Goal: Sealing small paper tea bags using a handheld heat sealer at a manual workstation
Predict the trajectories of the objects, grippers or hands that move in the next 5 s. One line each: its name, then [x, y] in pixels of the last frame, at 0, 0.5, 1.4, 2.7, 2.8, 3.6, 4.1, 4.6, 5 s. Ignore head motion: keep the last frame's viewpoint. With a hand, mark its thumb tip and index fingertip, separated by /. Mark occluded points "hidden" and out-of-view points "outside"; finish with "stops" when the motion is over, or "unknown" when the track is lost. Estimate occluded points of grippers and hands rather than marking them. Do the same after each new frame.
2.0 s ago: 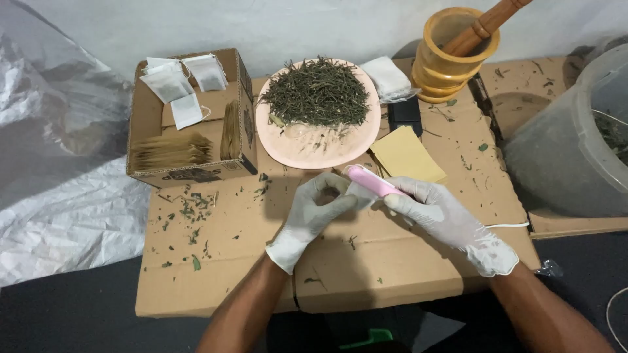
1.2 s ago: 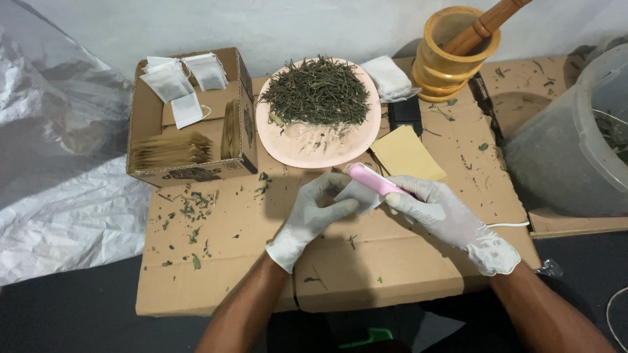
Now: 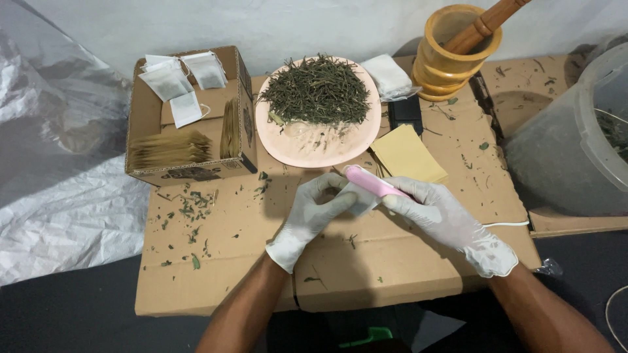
left hand: [360, 198]/[353, 193] [347, 188]/[349, 186] [361, 200]/[359, 195] [368, 200]/[365, 196] [369, 201]/[367, 197] [368, 201]/[367, 195] [363, 202]/[362, 196] [361, 203]/[360, 199] [360, 202]/[359, 201]
right hand: [377, 199]/[367, 190] [383, 194]/[374, 188] [380, 204]/[377, 180] [385, 205]/[379, 183] [384, 205]/[378, 182] [385, 202]/[378, 181] [383, 206]/[378, 181] [380, 209]/[376, 182] [376, 212]/[373, 189]

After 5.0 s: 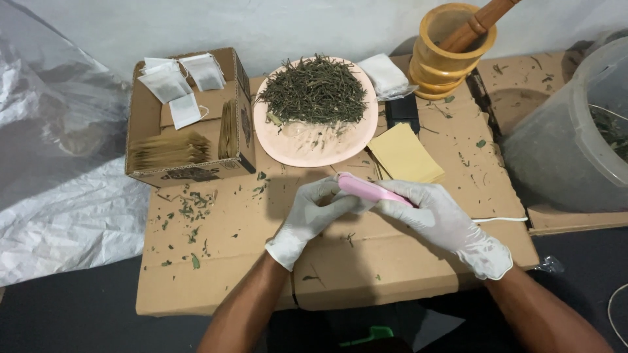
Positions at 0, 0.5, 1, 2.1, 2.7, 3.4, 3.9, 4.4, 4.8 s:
pink handheld heat sealer: [381, 194] [376, 196] [378, 196] [375, 196] [375, 200] [465, 152] [460, 163] [455, 170] [431, 175]
white paper tea bag: [363, 204] [362, 205] [363, 205] [360, 204] [359, 200] [343, 176] [340, 175] [334, 173] [328, 170]
left hand: [357, 200]/[356, 199] [359, 202]/[357, 201] [358, 199]/[356, 197] [358, 200]/[355, 198] [357, 198]/[352, 196] [334, 181]/[336, 180] [332, 180]/[334, 179] [327, 178]/[330, 179] [321, 175]/[325, 181]
right hand: [372, 209]/[369, 187] [376, 208]/[367, 197] [380, 205]/[369, 198] [381, 206]/[371, 197] [380, 209]/[376, 181] [461, 161]/[475, 142] [451, 169]/[470, 155] [448, 176]/[470, 166] [445, 164]/[468, 142]

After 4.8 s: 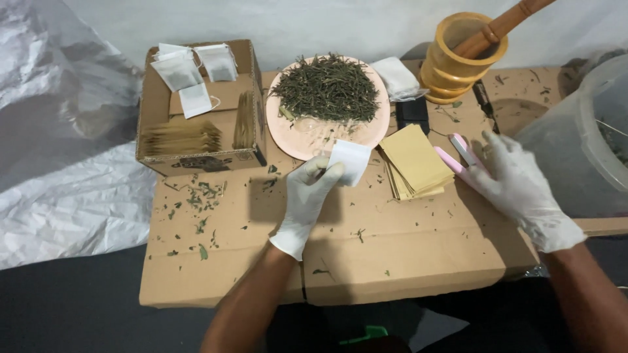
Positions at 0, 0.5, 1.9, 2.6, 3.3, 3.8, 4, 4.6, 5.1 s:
white paper tea bag: [348, 163] [341, 161] [355, 173] [364, 181] [363, 180] [358, 178] [357, 180] [365, 175] [425, 138]
kraft paper envelope: [416, 158] [416, 158] [428, 129] [371, 173] [366, 180] [367, 175] [367, 174] [359, 172] [349, 180]
left hand: [342, 167]/[345, 174] [333, 165]/[338, 177] [345, 177]/[349, 180] [357, 189]/[352, 177] [349, 188]/[348, 177] [349, 185]/[352, 172] [349, 184]/[353, 174] [345, 181]/[349, 173] [318, 163]/[333, 174]
right hand: [457, 163]/[479, 143] [446, 193]/[427, 157] [461, 129]/[456, 111] [386, 174]/[384, 135] [356, 182]/[337, 137] [367, 175]/[349, 131] [368, 172]/[348, 161] [377, 168]/[368, 171] [446, 131]/[433, 129]

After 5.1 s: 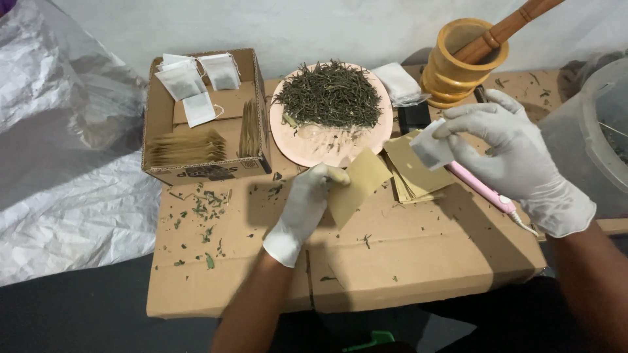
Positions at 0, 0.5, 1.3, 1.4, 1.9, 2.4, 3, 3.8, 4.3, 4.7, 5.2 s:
white paper tea bag: [434, 145] [382, 157] [419, 208] [417, 209] [396, 205] [405, 207] [413, 209] stops
kraft paper envelope: [357, 186] [364, 196] [376, 185] [375, 186] [371, 171] [378, 178] [386, 180] [394, 192] [389, 193] [388, 193] [388, 200]
left hand: [327, 170]/[342, 182] [314, 158]/[336, 190] [345, 185]/[338, 181] [356, 189]/[354, 183] [390, 165]/[364, 173] [386, 168]/[376, 174] [387, 178]/[375, 182] [408, 185]/[393, 185] [418, 227]/[413, 167] [409, 221]/[411, 158] [408, 232]/[413, 164]
right hand: [454, 138]/[441, 136] [392, 192]/[384, 166] [404, 186]/[416, 192] [403, 185]/[415, 190] [381, 184]/[390, 184] [384, 189]/[390, 198] [392, 191]/[395, 194] [393, 202]/[386, 203] [404, 201]/[395, 204] [400, 197]/[392, 202] [392, 203]/[387, 206]

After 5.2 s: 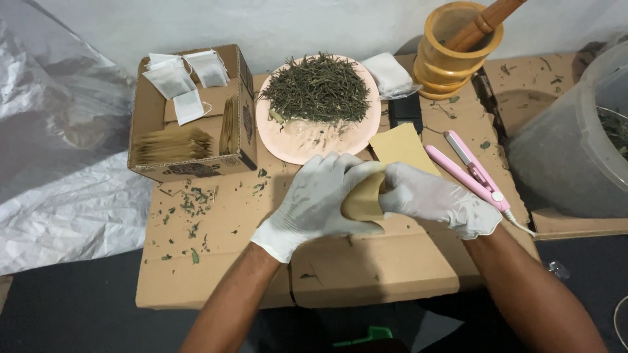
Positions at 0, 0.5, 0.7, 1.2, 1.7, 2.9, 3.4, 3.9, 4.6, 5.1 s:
white paper tea bag: [391, 210] [394, 212] [396, 205] [400, 185] [405, 160] [377, 163] [368, 161] [360, 161] [356, 169] [354, 175]
kraft paper envelope: [363, 198] [367, 200] [366, 190] [366, 194] [351, 184] [352, 182] [346, 178] [340, 174] stops
left hand: [378, 232]/[383, 161] [383, 233]/[383, 167] [383, 222]/[377, 165] [384, 226]/[375, 174] [373, 208]/[348, 164] [374, 211]/[351, 163] [371, 200]/[339, 145] [360, 195]/[331, 147] [357, 193]/[335, 146] [352, 192]/[340, 150]
right hand: [371, 201]/[366, 204] [379, 198]/[379, 202] [382, 198]/[373, 200] [369, 196]/[367, 194] [408, 148]/[401, 138] [373, 159]/[374, 137] [364, 154]/[365, 132] [358, 163]/[359, 154] [363, 183]/[350, 178] [350, 194]/[337, 185]

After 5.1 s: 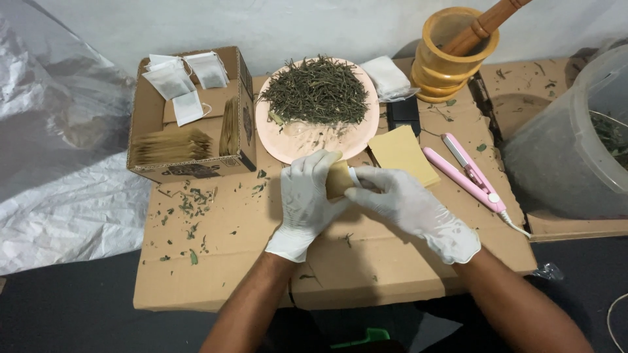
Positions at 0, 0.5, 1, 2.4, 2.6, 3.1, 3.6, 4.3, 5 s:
white paper tea bag: [353, 176] [383, 152] [378, 162] hidden hidden hidden hidden hidden hidden
kraft paper envelope: [339, 179] [343, 164] [336, 173] [341, 189] [342, 185] [330, 175] [325, 159] [347, 171] [347, 179]
left hand: [350, 194]/[339, 152] [315, 174]/[300, 142] [304, 160]/[328, 176] [337, 189]/[355, 185] [353, 176]/[359, 176] [305, 180]/[307, 181] [293, 154]/[322, 147] [349, 190]/[347, 181] [356, 192]/[354, 186]
right hand: [349, 195]/[336, 186] [366, 169]/[379, 182] [365, 180]/[370, 193] [339, 205]/[315, 192] [340, 199]/[318, 187] [369, 171]/[355, 151] [318, 205]/[326, 193] [336, 199]/[338, 186] [340, 197]/[347, 202]

